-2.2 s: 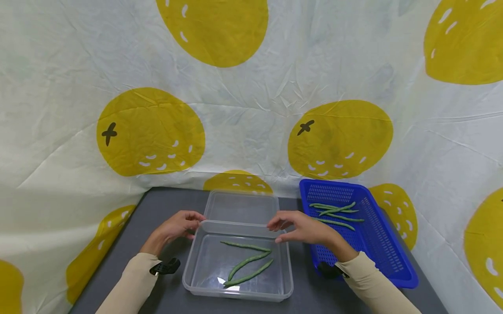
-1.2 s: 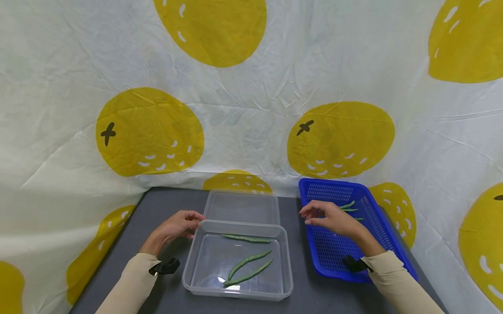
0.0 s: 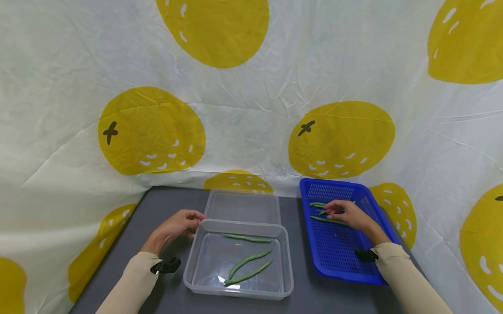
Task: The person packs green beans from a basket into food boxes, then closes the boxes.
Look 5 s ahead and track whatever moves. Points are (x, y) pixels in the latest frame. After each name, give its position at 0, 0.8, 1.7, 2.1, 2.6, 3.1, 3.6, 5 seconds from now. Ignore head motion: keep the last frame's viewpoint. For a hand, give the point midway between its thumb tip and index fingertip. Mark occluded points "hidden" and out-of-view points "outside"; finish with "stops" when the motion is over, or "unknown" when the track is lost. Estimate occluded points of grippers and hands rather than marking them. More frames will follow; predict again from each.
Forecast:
green bean: (331, 222) (331, 222) (331, 222) (332, 223) (332, 226) (331, 225) (330, 219) (322, 213)
right hand: (333, 214) (339, 218) (343, 226) (344, 228) (344, 231) (342, 228) (342, 224) (334, 217)

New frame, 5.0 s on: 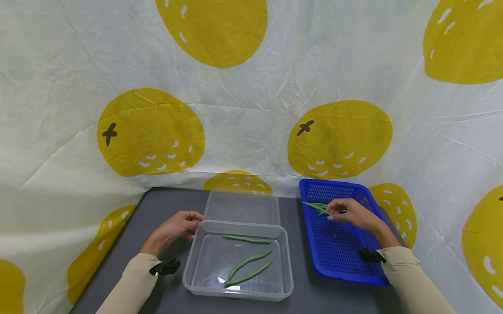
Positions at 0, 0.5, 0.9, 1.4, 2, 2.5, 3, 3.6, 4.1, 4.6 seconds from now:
green bean: (321, 209) (314, 210) (305, 210) (298, 212) (286, 216) (274, 223) (261, 230) (245, 252) stops
right hand: (334, 217) (325, 216) (317, 217) (309, 217) (298, 222) (285, 227) (274, 236) (272, 238) (293, 229) (313, 217)

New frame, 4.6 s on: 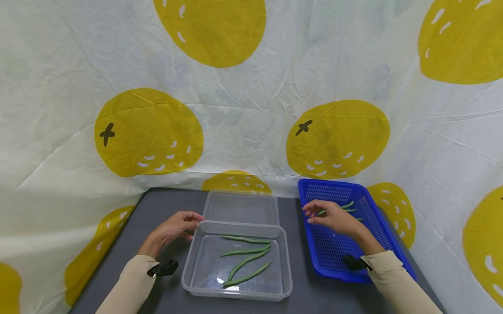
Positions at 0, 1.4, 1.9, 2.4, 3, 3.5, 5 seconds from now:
green bean: (358, 219) (358, 219) (358, 219) (335, 214) (335, 221) (334, 224) (319, 207)
right hand: (312, 217) (335, 211) (340, 214) (342, 218) (345, 225) (343, 227) (328, 214)

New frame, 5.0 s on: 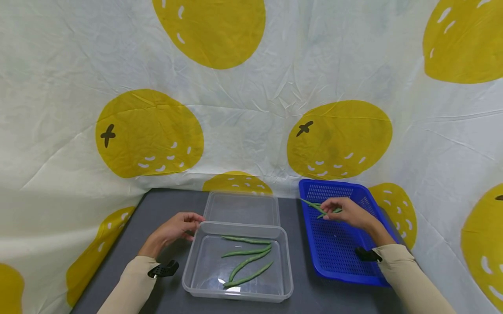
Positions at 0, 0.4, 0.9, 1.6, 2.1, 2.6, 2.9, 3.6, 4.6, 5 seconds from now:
green bean: (318, 208) (312, 208) (301, 212) (289, 221) (279, 227) (268, 235) (261, 238) (251, 260) stops
right hand: (329, 215) (323, 215) (314, 219) (299, 226) (289, 233) (277, 240) (272, 244) (274, 242) (303, 221) (315, 213)

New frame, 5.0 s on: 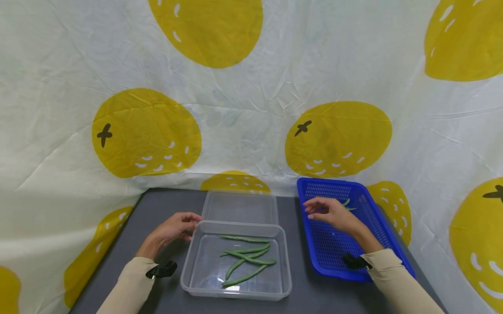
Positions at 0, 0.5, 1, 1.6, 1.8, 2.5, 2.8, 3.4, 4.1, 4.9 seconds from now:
green bean: (345, 203) (345, 203) (345, 203) (345, 203) (345, 203) (335, 214) (337, 216) (329, 224) (330, 220) (323, 216)
right hand: (313, 212) (322, 208) (329, 208) (334, 211) (335, 212) (339, 215) (342, 217) (337, 225) (339, 225) (333, 221)

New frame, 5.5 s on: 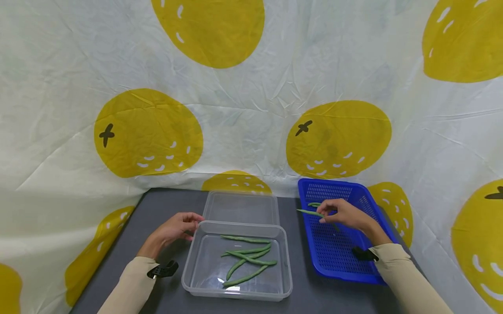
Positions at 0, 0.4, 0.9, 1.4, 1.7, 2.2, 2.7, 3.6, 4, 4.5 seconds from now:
green bean: (315, 214) (305, 216) (292, 222) (278, 227) (270, 228) (254, 235) (247, 251) stops
right hand: (325, 218) (316, 221) (302, 227) (290, 231) (281, 234) (267, 241) (269, 236) (304, 209) (314, 206) (323, 205)

